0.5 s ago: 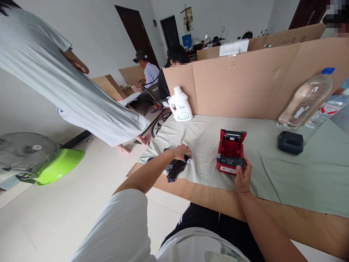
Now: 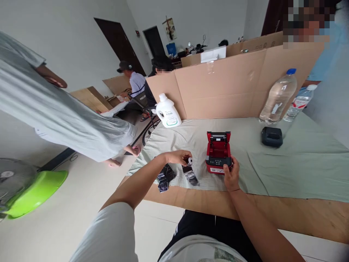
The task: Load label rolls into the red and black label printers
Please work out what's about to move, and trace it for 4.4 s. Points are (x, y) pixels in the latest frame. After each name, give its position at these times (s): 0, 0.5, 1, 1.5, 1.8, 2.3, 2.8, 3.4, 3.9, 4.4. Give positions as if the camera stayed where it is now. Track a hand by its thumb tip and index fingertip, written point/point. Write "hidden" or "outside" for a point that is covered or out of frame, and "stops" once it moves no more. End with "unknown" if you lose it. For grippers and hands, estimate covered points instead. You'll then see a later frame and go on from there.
red and black label printer: (219, 156) (219, 153) (219, 153) (219, 153) (219, 153) (219, 154) (218, 154) (219, 153) (193, 137) (177, 135)
black label roll with white core: (188, 166) (219, 155) (218, 154) (219, 154) (218, 155) hidden hidden hidden hidden hidden
left hand: (186, 166)/(192, 161) (220, 155)/(222, 150) (218, 155)/(220, 153) (221, 149)/(226, 149) (214, 136)/(217, 130) (212, 158)/(215, 149) (212, 161)/(215, 153) (212, 161)/(209, 150) (188, 141)/(186, 135) (171, 136)/(172, 134)
right hand: (225, 165)/(231, 156) (220, 167)/(226, 157) (222, 167)/(221, 161) (221, 167)/(220, 162) (222, 167)/(221, 164) (221, 167)/(222, 163) (216, 166)/(226, 154) (218, 167)/(229, 154) (194, 147)/(200, 136) (180, 147)/(183, 135)

